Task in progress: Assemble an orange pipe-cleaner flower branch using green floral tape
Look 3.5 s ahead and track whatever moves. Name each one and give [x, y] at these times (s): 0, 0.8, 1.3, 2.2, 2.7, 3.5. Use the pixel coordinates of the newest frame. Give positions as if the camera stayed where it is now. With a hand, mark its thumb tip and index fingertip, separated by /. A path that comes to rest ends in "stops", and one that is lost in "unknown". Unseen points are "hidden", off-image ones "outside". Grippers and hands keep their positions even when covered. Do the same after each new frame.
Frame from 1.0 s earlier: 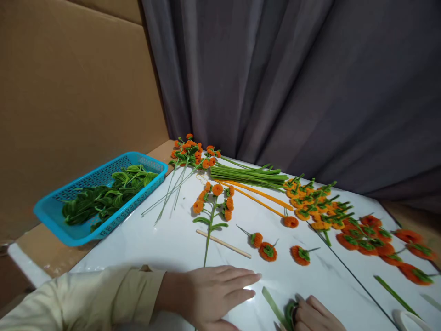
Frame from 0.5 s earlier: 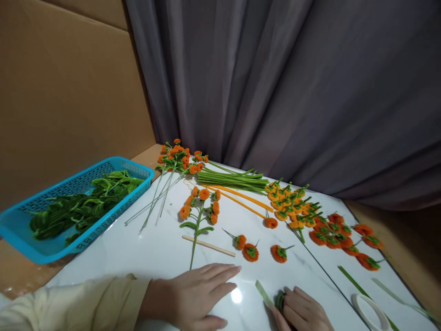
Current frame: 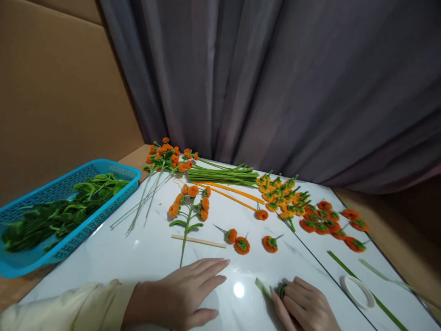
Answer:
green floral tape roll: [281, 291] [286, 291] [296, 305] stops
long dark green wire stem: [332, 278] [332, 278] [347, 294] [376, 315] outside [364, 316]
left hand: [212, 318]/[227, 282] [213, 313]/[228, 283] [213, 310]/[232, 284] [212, 306]/[234, 285] stops
right hand: [279, 290]/[284, 318] [287, 293]/[298, 320] [334, 277]/[318, 264] unknown

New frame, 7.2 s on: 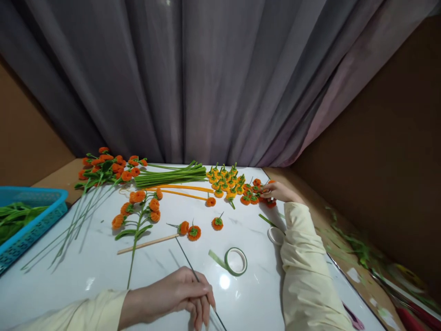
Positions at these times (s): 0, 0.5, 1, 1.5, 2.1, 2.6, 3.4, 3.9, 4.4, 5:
long dark green wire stem: [205, 291] [195, 277] [197, 277] [196, 277] [195, 276] [192, 254] [156, 245] stops
orange pipe-cleaner flower: hidden [268, 185] [206, 198] [201, 205] [205, 205] [199, 201] [166, 220] [174, 236] [173, 234] [170, 234]
orange pipe-cleaner flower: hidden [275, 194] [216, 203] [205, 216] [205, 221] stops
left hand: [213, 285]/[210, 310] [213, 283]/[212, 307] [213, 277]/[213, 309] [213, 278]/[213, 312] [212, 275]/[213, 312] [199, 239]/[201, 268] [181, 208]/[183, 216] [193, 223]/[193, 236] [190, 221]/[189, 232] [185, 214]/[186, 233]
right hand: [260, 196]/[257, 193] [270, 183]/[271, 186] [210, 194]/[208, 198] [204, 201]/[202, 206] [206, 209]/[193, 207] [197, 201]/[194, 198] [184, 203]/[182, 198] [167, 206]/[189, 218] [182, 207]/[192, 221] [187, 213]/[180, 219]

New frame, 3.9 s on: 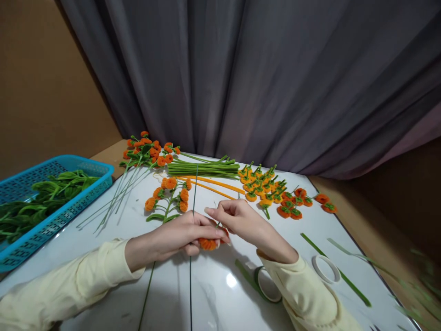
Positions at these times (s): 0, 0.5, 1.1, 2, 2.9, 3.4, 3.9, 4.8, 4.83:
long dark green wire stem: [191, 253] [191, 253] [192, 253] [193, 253] [202, 252] stops
orange pipe-cleaner flower: [208, 242] [208, 240] [205, 240] [205, 238] [239, 203] [218, 204] [215, 205] [219, 216] [220, 216]
left hand: [231, 233]/[228, 247] [230, 230]/[225, 241] [226, 221]/[223, 244] [226, 222]/[220, 242] [219, 225]/[234, 241] [215, 267]/[230, 279] [215, 268]/[230, 281] [217, 263]/[237, 262] [217, 263]/[237, 261]
right hand: [203, 205]/[225, 224] [223, 211]/[231, 230] [226, 219]/[216, 223] [229, 213]/[226, 225] [266, 194]/[262, 207] [236, 198]/[234, 207] [230, 194]/[225, 199] [224, 202]/[224, 210] [224, 202]/[224, 209]

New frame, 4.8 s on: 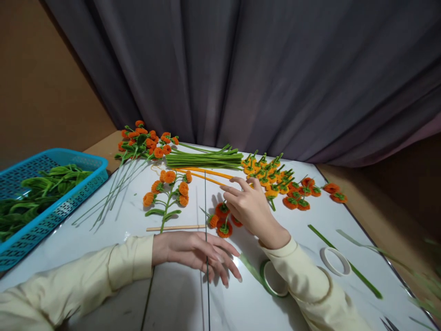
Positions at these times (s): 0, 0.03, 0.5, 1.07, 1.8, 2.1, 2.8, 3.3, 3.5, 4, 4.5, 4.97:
orange pipe-cleaner flower: [222, 210] [223, 210] [227, 197] stops
orange pipe-cleaner flower: [236, 220] [236, 220] [236, 220] [236, 220] [229, 214] [228, 212] [224, 210] stops
orange pipe-cleaner flower: [254, 227] [254, 227] [254, 227] [254, 227] [243, 219] [240, 220] [238, 214] [239, 216] [240, 217] [240, 216] [233, 217] [233, 218]
orange pipe-cleaner flower: [224, 229] [224, 229] [224, 229] [224, 229] [224, 229] [224, 223] [218, 221] stops
orange pipe-cleaner flower: hidden hidden hidden [246, 195] [246, 195] [246, 195] [245, 193] [246, 199] [246, 200] [246, 202] [242, 206] [242, 205]
left hand: [221, 262]/[242, 259] [221, 262]/[242, 258] [223, 256]/[241, 251] [222, 257]/[241, 253] [224, 256]/[240, 254] [225, 255]/[240, 238] [224, 255]/[239, 234] [225, 255]/[240, 241] [224, 255]/[240, 243] [224, 255]/[240, 246] [224, 254]/[240, 248] [224, 258]/[241, 255]
right hand: [227, 195]/[227, 203] [227, 195]/[227, 202] [237, 194]/[229, 196] [255, 204]/[257, 195] [241, 219]/[229, 210] [234, 208]/[233, 218] [239, 220]/[236, 189] [239, 224]/[238, 207] [245, 219]/[240, 201] [241, 220]/[239, 189] [234, 206]/[228, 199] [237, 197]/[237, 192]

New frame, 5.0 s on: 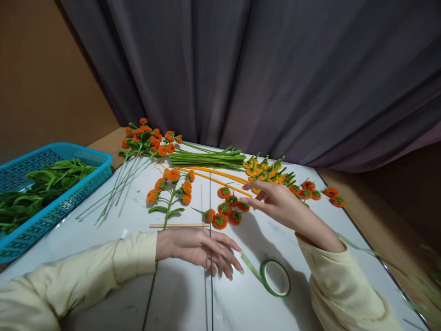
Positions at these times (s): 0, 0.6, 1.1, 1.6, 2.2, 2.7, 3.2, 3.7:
green floral tape roll: [276, 278] [276, 278] [276, 278] [276, 278] [271, 277] [256, 299] [249, 305] [264, 312]
long dark green wire stem: [211, 252] [210, 245] [224, 258] outside outside [196, 316] [196, 326] [191, 324]
left hand: [227, 255]/[243, 253] [236, 236]/[253, 258] [287, 275]/[274, 280] outside [252, 293]/[246, 286] [238, 268]/[233, 264] [244, 269]/[232, 267] [237, 257]/[226, 269]

